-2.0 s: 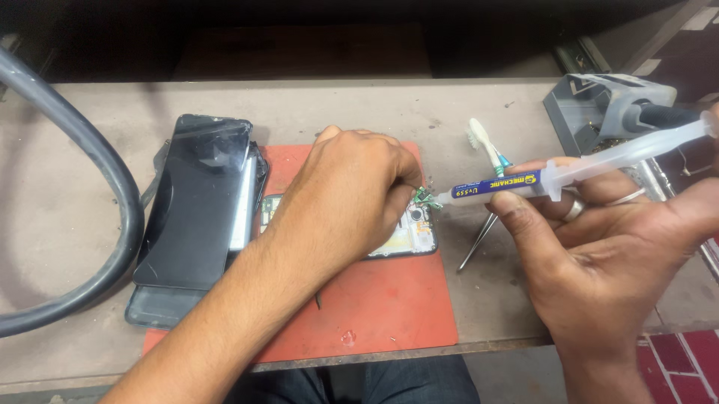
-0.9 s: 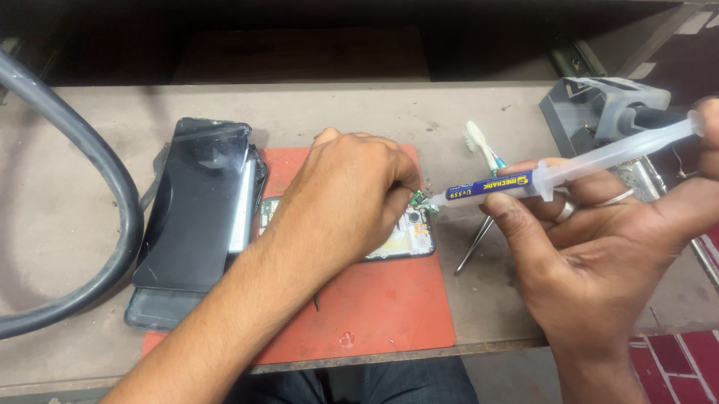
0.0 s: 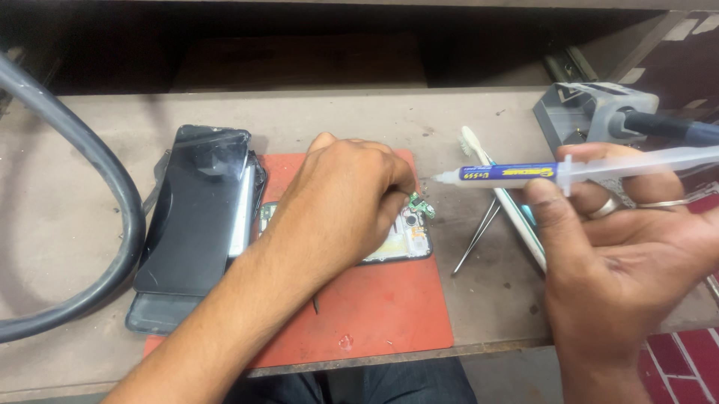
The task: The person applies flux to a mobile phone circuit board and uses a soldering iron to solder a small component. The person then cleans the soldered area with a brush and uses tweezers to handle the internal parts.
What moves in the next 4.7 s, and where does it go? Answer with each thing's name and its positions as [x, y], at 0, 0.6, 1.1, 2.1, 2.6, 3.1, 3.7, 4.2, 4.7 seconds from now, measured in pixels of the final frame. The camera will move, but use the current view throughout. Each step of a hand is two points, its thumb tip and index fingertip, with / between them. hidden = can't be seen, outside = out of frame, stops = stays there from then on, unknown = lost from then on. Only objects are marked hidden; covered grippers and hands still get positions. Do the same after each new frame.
flux syringe with blue label: [565, 173] [518, 159] [374, 162] [358, 168] stops
blue soldering iron: [688, 131] [688, 131] [688, 131] outside outside outside outside outside outside
left hand: [396, 194]/[407, 193] [458, 178]/[457, 162] [340, 171]/[331, 162] [461, 220]/[477, 176] outside [695, 230]/outside [589, 155]/[621, 119] [550, 229]/[585, 214] [544, 246]/[565, 226]
right hand: [542, 186]/[602, 161] [495, 185]/[641, 147] [613, 201]/outside [718, 157]/outside outside outside [700, 201]/[705, 185] [650, 190]/[659, 174] [654, 187]/[663, 172]

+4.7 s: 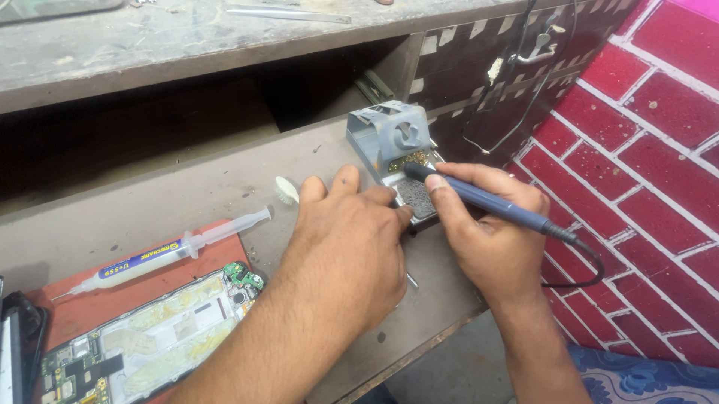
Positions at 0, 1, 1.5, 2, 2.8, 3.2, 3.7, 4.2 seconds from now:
blue soldering iron: [474, 195] [472, 193] [487, 185] [474, 190] [488, 190] [482, 186] [524, 191] [536, 184]
right hand: [436, 177]/[439, 162] [438, 176]/[440, 169] [451, 166]/[446, 162] [437, 167]/[437, 156] [447, 167]/[445, 168] [442, 161]/[437, 165] [490, 162]/[476, 180] [515, 157]/[494, 163]

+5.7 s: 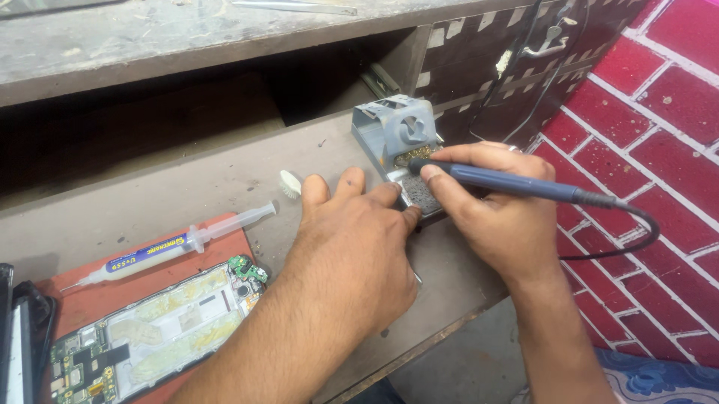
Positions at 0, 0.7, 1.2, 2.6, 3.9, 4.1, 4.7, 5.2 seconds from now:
blue soldering iron: [489, 180] [488, 186] [486, 187] [486, 182] [480, 186] [485, 189] [478, 194] [527, 187]
right hand: [431, 170]/[434, 152] [437, 172]/[437, 156] [435, 169]/[439, 153] [436, 165]/[439, 152] [436, 168]/[441, 150] [434, 172]/[434, 157] [433, 174]/[437, 160] [473, 170]/[465, 168]

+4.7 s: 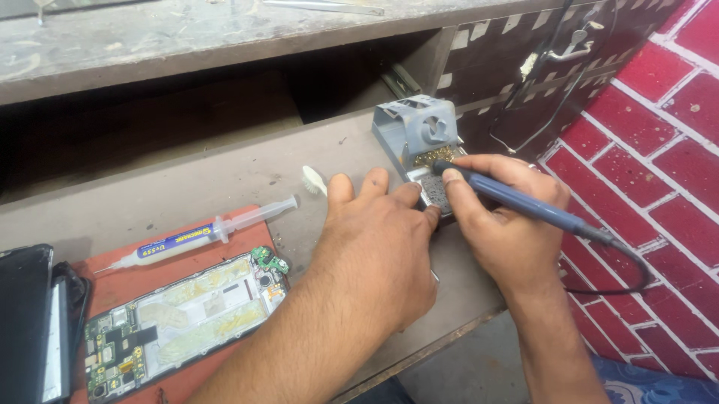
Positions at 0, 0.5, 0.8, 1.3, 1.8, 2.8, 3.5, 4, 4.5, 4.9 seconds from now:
blue soldering iron: [500, 194] [552, 189] [587, 193] [550, 181] [501, 184] [500, 190] [509, 190] [499, 192] [573, 196] [544, 222]
left hand: [411, 272]/[420, 221] [413, 276]/[421, 222] [409, 275]/[421, 220] [410, 275]/[422, 220] [416, 279]/[423, 219] [414, 281]/[425, 220] [410, 281]/[421, 219] [410, 277]/[420, 222] [416, 274]/[426, 215] [293, 256]/[314, 227]
right hand: [455, 172]/[459, 159] [496, 170]/[488, 168] [548, 168]/[540, 177] [493, 163]/[487, 159] [452, 168]/[456, 146] [452, 173]/[454, 152] [456, 171]/[456, 153] [452, 171]/[456, 152] [506, 159]/[500, 161] [501, 188]/[478, 173]

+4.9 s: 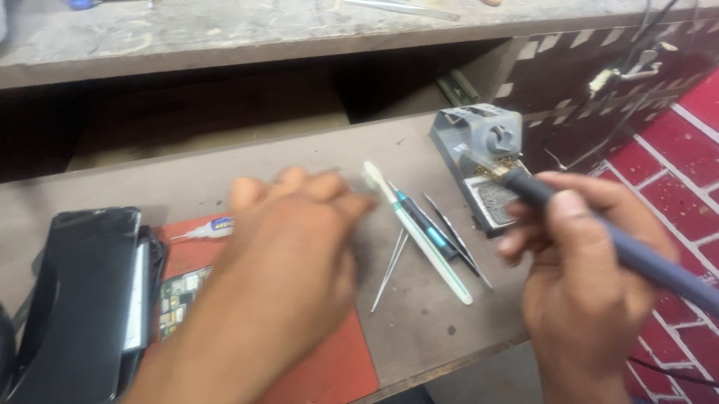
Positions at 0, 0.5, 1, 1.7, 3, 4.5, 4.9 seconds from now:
blue soldering iron: [612, 241] [583, 242] [566, 250] [522, 268] [466, 250] [452, 294] [449, 294]
silver tweezers: [390, 269] [390, 269] [332, 298] [247, 340] [283, 244] [273, 244] [274, 244]
white and green toothbrush: [418, 233] [418, 233] [408, 267] [436, 224] stops
left hand: [347, 244]/[368, 220] [385, 298]/[374, 275] [371, 258]/[363, 250] [250, 338]/[262, 320] [311, 250]/[304, 242] [304, 247]/[301, 243] [305, 247]/[302, 245]
right hand: [570, 202]/[544, 185] [550, 214]/[522, 191] [537, 224]/[509, 201] [484, 240]/[461, 216] [408, 231]/[399, 216] [396, 288]/[391, 261] [391, 289]/[387, 261]

